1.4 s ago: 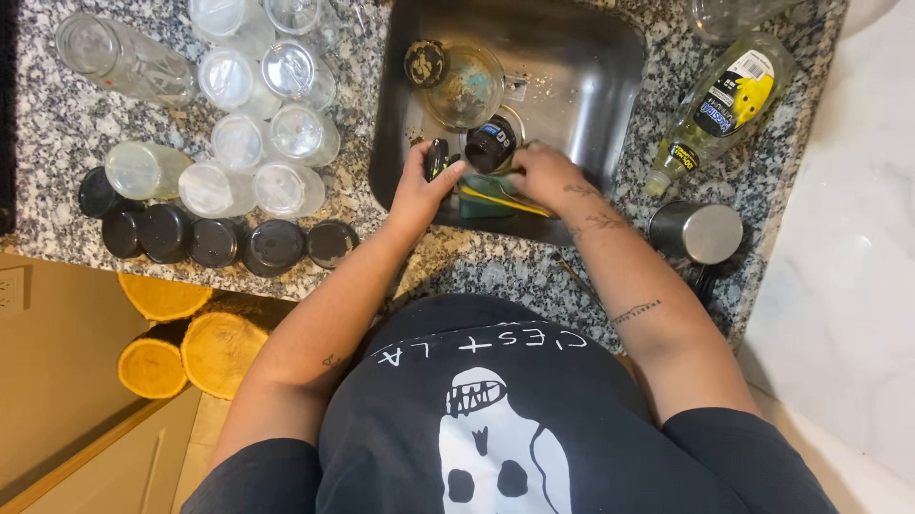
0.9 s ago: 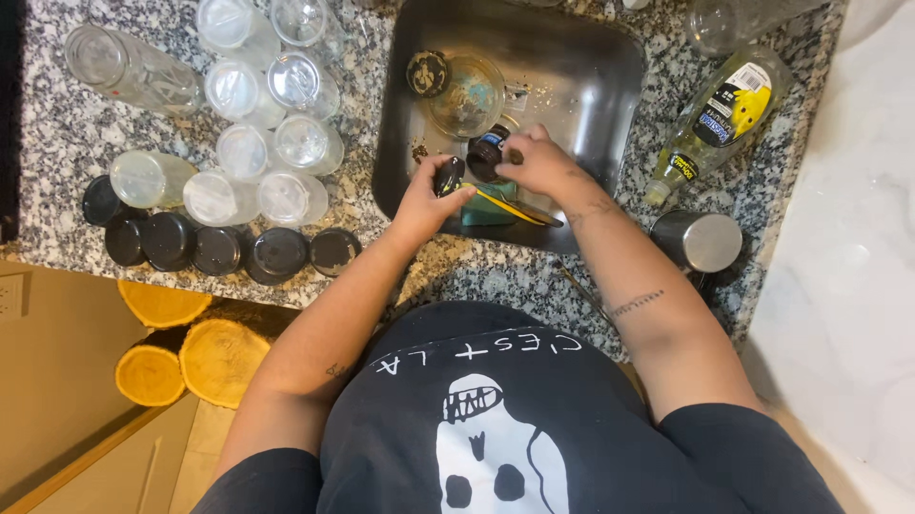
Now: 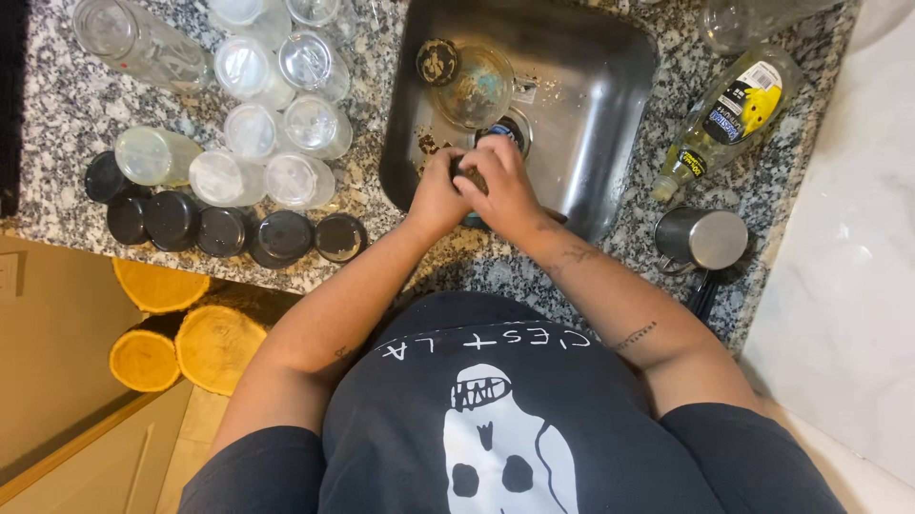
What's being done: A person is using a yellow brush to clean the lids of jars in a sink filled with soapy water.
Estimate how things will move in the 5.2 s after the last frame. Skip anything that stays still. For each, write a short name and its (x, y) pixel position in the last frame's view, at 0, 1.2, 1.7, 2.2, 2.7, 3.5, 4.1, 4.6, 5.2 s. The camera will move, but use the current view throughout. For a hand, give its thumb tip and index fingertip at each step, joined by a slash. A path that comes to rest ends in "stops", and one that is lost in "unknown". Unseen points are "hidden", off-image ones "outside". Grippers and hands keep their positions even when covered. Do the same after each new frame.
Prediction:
black jar lid with gold inside: (465, 174) (453, 160) (453, 162) (454, 161) (450, 155) (466, 165) (457, 186) (459, 194) (479, 161)
brown steel wool scourer: (478, 180) (483, 157) (484, 163) (486, 159) (481, 167) (502, 159) hidden hidden (512, 146)
left hand: (474, 186)/(462, 158) (463, 169)/(460, 140) (464, 171)/(462, 157) (461, 173)/(460, 156) (451, 163)/(452, 157) (482, 172)/(480, 143) (474, 171)/(480, 139) (472, 173)/(480, 144) (466, 150)/(482, 119)
right hand: (457, 179)/(468, 168) (468, 137)/(469, 137) (468, 148)/(462, 147) (468, 146)/(464, 140) (475, 143)/(473, 137) (486, 142)/(482, 135) (457, 181)/(451, 177) (457, 178)/(454, 174) (502, 132)/(503, 124)

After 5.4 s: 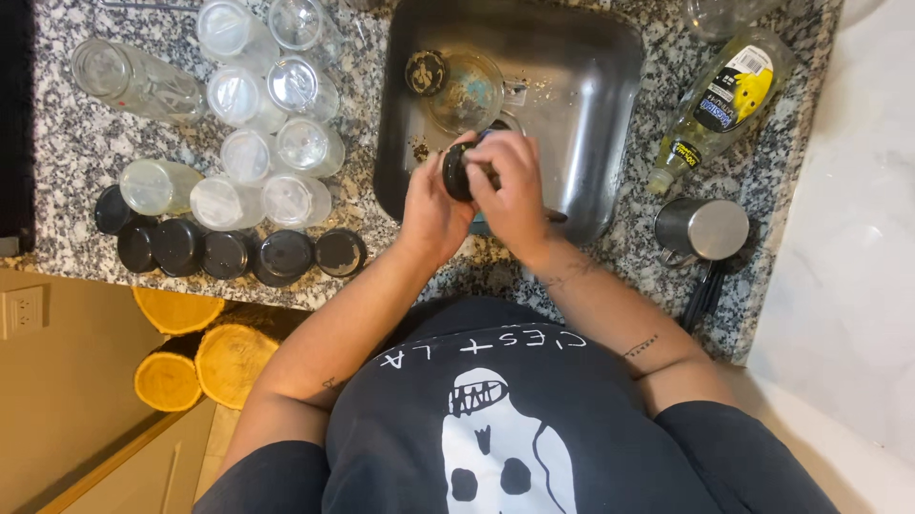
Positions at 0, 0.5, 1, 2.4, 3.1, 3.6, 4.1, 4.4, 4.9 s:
black jar lid with gold inside: (459, 171) (454, 171) (455, 154) (477, 190) (474, 187) (483, 175) (472, 180) stops
brown steel wool scourer: (488, 174) hidden hidden (518, 187) (514, 180) (511, 183) (512, 176) (517, 171) (526, 163)
left hand: (431, 159)/(471, 136) (421, 153)/(464, 127) (427, 148)/(475, 130) (480, 200)/(498, 142) (476, 206)/(491, 150) (496, 182)/(492, 130) (484, 200)/(484, 132) (479, 198)/(491, 137) (475, 199)/(489, 146)
right hand: (470, 161)/(467, 158) (466, 165)/(457, 164) (443, 180)/(435, 177) (495, 168)/(485, 173) (494, 163)/(484, 166) (519, 161)/(513, 154) (495, 167)/(494, 156) (463, 200)/(459, 190) (454, 206)/(455, 203)

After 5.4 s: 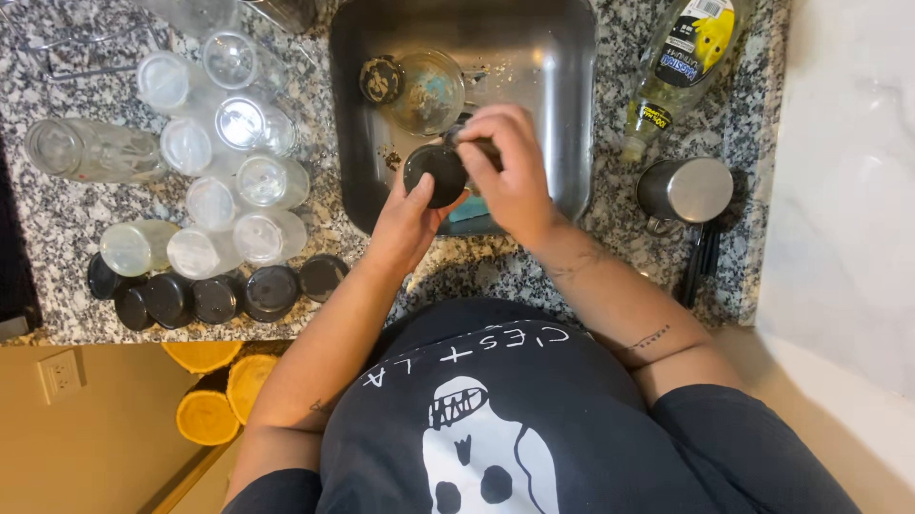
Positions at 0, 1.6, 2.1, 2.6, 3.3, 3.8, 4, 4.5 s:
black jar lid with gold inside: (435, 174) (428, 121) (471, 95) (468, 93) (479, 100) (447, 108) (435, 109) (425, 129)
brown steel wool scourer: (483, 151) (527, 42) outside hidden hidden hidden (501, 7) (450, 136)
left hand: (427, 176)/(429, 142) (395, 87)/(458, 94) (494, 131)/(456, 34) (494, 131)/(452, 26) (501, 137)/(471, 33) (471, 135)/(446, 57) (461, 130)/(433, 69) (457, 149)/(431, 91)
right hand: (465, 138)/(461, 139) (512, 17)/(519, 2) outside unknown

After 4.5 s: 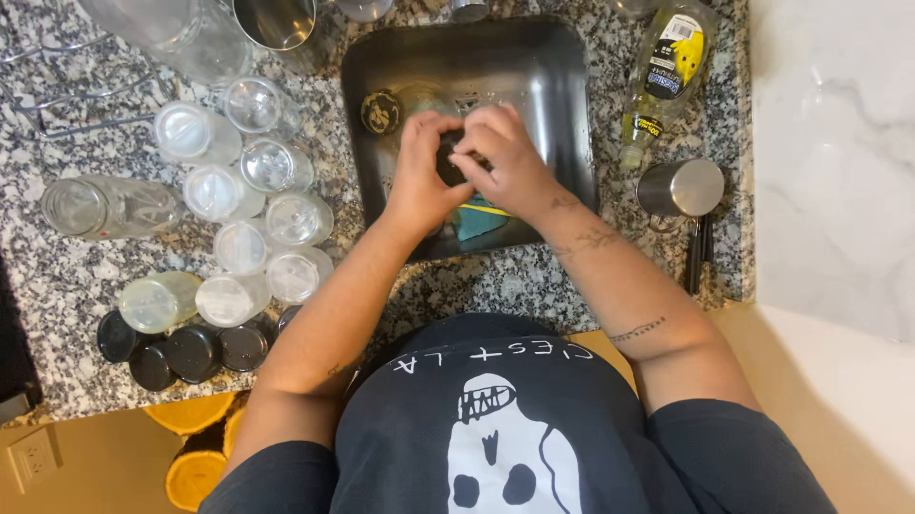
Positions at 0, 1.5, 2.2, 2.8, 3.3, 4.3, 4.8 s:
black jar lid with gold inside: (452, 157) (459, 186) (467, 194) (462, 191) (468, 202) (454, 186) (458, 188)
brown steel wool scourer: (480, 161) (518, 163) (507, 192) (520, 173) (492, 213) (525, 202) (507, 191)
left hand: (481, 173)/(457, 122) (478, 210)/(463, 158) (468, 208)/(476, 165) (442, 170)/(472, 159) (452, 179)/(459, 170) (422, 154)/(469, 161) (422, 161)/(461, 156)
right hand: (457, 146)/(465, 143) (487, 165)/(487, 171) (484, 177)/(483, 183) (493, 166)/(496, 164) (468, 200)/(476, 206) (497, 196)/(507, 190) (487, 188)/(489, 175)

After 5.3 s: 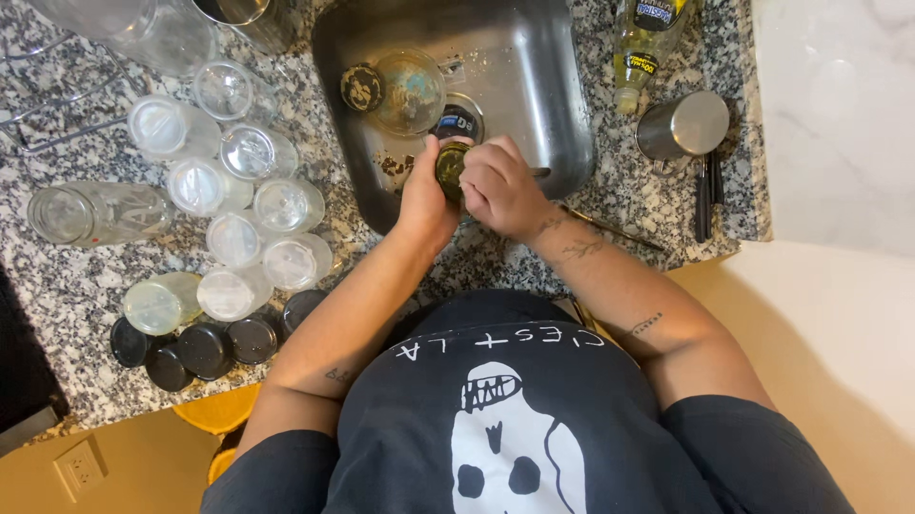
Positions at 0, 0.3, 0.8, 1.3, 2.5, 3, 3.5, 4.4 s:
black jar lid with gold inside: (452, 168) (451, 163) (438, 171) (442, 165) (442, 159) (438, 144) (470, 100) (487, 69)
brown steel wool scourer: (487, 159) (484, 165) (479, 175) (472, 186) (458, 164) (453, 149) (476, 99) (494, 75)
left hand: (428, 138)/(465, 137) (427, 140)/(458, 137) (412, 140)/(446, 145) (414, 141)/(445, 130) (421, 133)/(449, 121) (425, 117)/(457, 108) (443, 71)/(473, 71) (457, 34)/(487, 37)
right hand: (461, 182)/(461, 178) (454, 180)/(452, 174) (473, 188)/(469, 149) (462, 182)/(468, 164) (451, 166)/(443, 144) (439, 153)/(442, 133) outside outside

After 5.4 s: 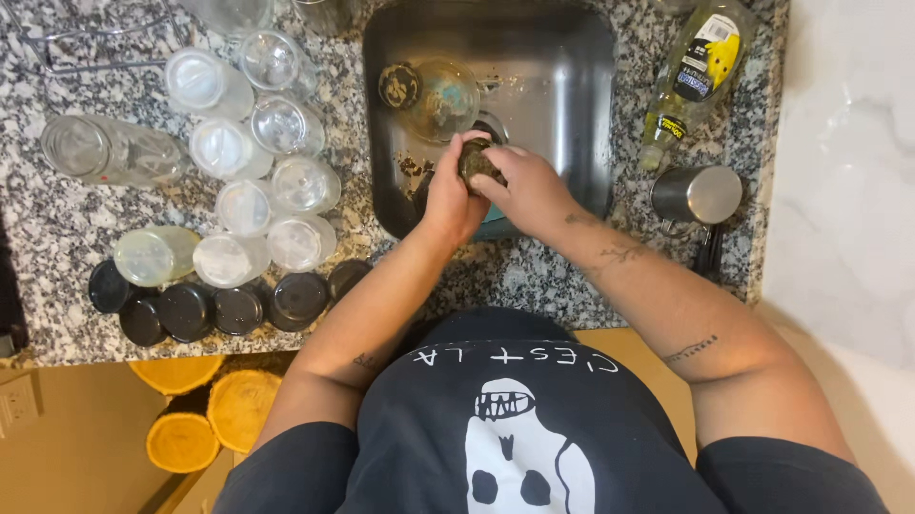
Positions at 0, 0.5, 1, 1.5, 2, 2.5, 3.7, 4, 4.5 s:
black jar lid with gold inside: (478, 163) (487, 151) (480, 140) (488, 146) (480, 153) (468, 160) (461, 136) (470, 137) (472, 138)
brown steel wool scourer: (482, 167) (493, 165) (501, 145) (500, 155) (495, 154) (478, 147) (479, 144) (479, 143) (482, 125)
left hand: (457, 136)/(483, 132) (469, 121)/(488, 115) (470, 119)/(481, 108) (461, 132)/(472, 123) (463, 124)/(481, 121) (457, 126)/(480, 131) (444, 112)/(471, 113) (444, 112)/(471, 109) (448, 114)/(467, 101)
right hand: (476, 171)/(480, 148) (495, 178)/(488, 152) (484, 166)/(486, 143) (491, 157)/(486, 142) (488, 160)/(482, 140) (474, 167)/(469, 159) (471, 136)/(462, 121) (459, 133)/(472, 118) (471, 122)/(480, 126)

